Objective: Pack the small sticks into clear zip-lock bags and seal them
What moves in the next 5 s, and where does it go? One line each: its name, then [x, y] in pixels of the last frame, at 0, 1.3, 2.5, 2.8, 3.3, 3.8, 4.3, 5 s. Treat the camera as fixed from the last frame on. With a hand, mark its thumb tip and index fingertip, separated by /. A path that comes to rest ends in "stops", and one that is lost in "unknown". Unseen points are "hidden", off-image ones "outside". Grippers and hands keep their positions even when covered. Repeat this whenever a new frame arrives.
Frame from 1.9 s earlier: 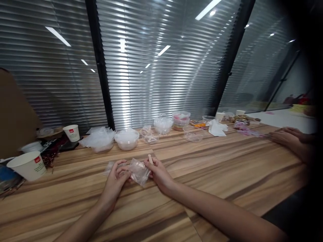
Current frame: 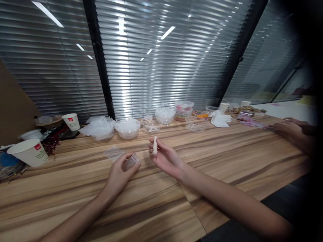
small clear zip-lock bag: [131, 162] [135, 166] [140, 167] [140, 170] [143, 168] [146, 168] [142, 163] [141, 159]
small cream stick: [155, 146] [148, 156] [138, 168] [139, 170] [143, 169] [146, 167] [142, 161] [142, 160]
left hand: [139, 163]/[136, 156] [142, 170]/[140, 155] [138, 164]/[138, 151] [135, 160]/[139, 155] [127, 158]/[131, 152] [138, 169]/[135, 162] [137, 170]/[139, 164] [135, 166]/[138, 160]
right hand: [157, 141]/[153, 140] [152, 155]/[159, 142] [144, 162]/[138, 156] [143, 166]/[139, 165] [144, 162]/[142, 157] [146, 159]/[145, 152] [145, 160]/[145, 155] [146, 159]/[147, 154]

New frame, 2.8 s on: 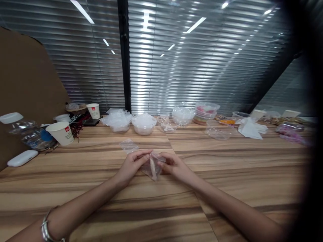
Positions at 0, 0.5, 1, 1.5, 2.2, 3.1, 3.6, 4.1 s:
small clear zip-lock bag: [153, 167] [156, 165] [160, 167] [155, 160] [154, 157] [152, 160] stops
small cream stick: [153, 167] [157, 167] [160, 166] [156, 159] [156, 158] [153, 163] [152, 162] [151, 160]
left hand: [149, 157]/[154, 152] [140, 153]/[145, 147] [152, 166]/[150, 159] [151, 167]/[153, 161] [149, 162]/[152, 157] [150, 165]/[154, 162] [152, 167]/[153, 161] [150, 162]/[152, 157]
right hand: [158, 164]/[153, 162] [159, 160]/[157, 155] [162, 157]/[160, 150] [160, 158]/[160, 153] [161, 158]/[162, 153] [158, 161]/[159, 163] [156, 163]/[157, 165] [157, 162]/[156, 164]

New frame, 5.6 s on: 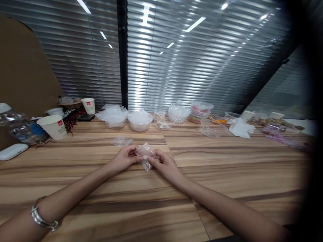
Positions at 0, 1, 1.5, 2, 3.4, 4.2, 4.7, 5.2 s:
small clear zip-lock bag: [145, 157] [150, 152] [146, 152] [155, 144] [146, 153] [151, 150] [149, 151] [147, 155]
small cream stick: [145, 156] [150, 152] [145, 147] [142, 140] [146, 149] [148, 148] [150, 149] [147, 152]
left hand: [145, 158]/[142, 157] [144, 155]/[150, 155] [139, 148]/[142, 147] [135, 143]/[135, 142] [138, 147]/[136, 146] [140, 151]/[139, 148] [141, 153]/[143, 151] [140, 154]/[138, 150]
right hand: [149, 158]/[151, 161] [158, 150]/[159, 146] [156, 151]/[156, 147] [162, 145]/[161, 146] [156, 148]/[150, 155] [159, 146]/[152, 153] [155, 149]/[149, 155] [150, 157]/[146, 166]

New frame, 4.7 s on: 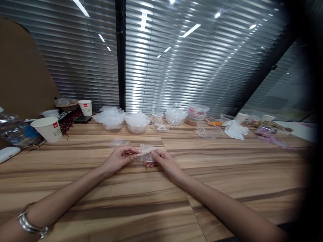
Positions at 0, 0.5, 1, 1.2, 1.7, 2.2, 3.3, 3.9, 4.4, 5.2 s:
small clear zip-lock bag: [147, 153] [145, 157] [145, 154] [143, 152] [143, 155] [142, 157] [137, 165] [140, 163] [140, 162] [139, 153]
small cream stick: [147, 151] [144, 154] [146, 150] [145, 148] [145, 150] [142, 157] [134, 167] [136, 165] [137, 164] [137, 154]
left hand: [139, 156]/[140, 153] [138, 156]/[136, 153] [137, 151]/[138, 149] [135, 147]/[135, 147] [137, 152]/[136, 140] [140, 158]/[141, 144] [141, 155]/[141, 149] [141, 158]/[143, 151] [140, 157]/[143, 151] [137, 149]/[138, 143]
right hand: [153, 151]/[146, 157] [148, 159]/[143, 169] [153, 152]/[148, 148] [154, 151]/[150, 152] [149, 157]/[149, 161] [149, 158]/[147, 161] [151, 156]/[146, 156] [184, 139]/[182, 139] unknown

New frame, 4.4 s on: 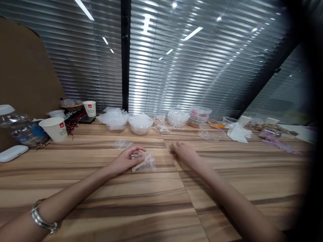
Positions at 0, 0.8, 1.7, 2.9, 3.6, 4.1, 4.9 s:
small clear zip-lock bag: [144, 162] [143, 153] [144, 150] [149, 152] [146, 156] [146, 157] [145, 154]
small cream stick: [140, 164] [140, 155] [141, 151] [145, 153] [145, 155] [144, 159] [143, 155]
small cream stick: [223, 149] [223, 149] [159, 148] [161, 146] [154, 150] [153, 153] [162, 145]
left hand: [144, 157]/[147, 152] [141, 150]/[142, 144] [140, 152]/[141, 143] [143, 153]/[144, 149] [144, 158]/[146, 151] [145, 160]/[147, 152] [145, 156]/[145, 147]

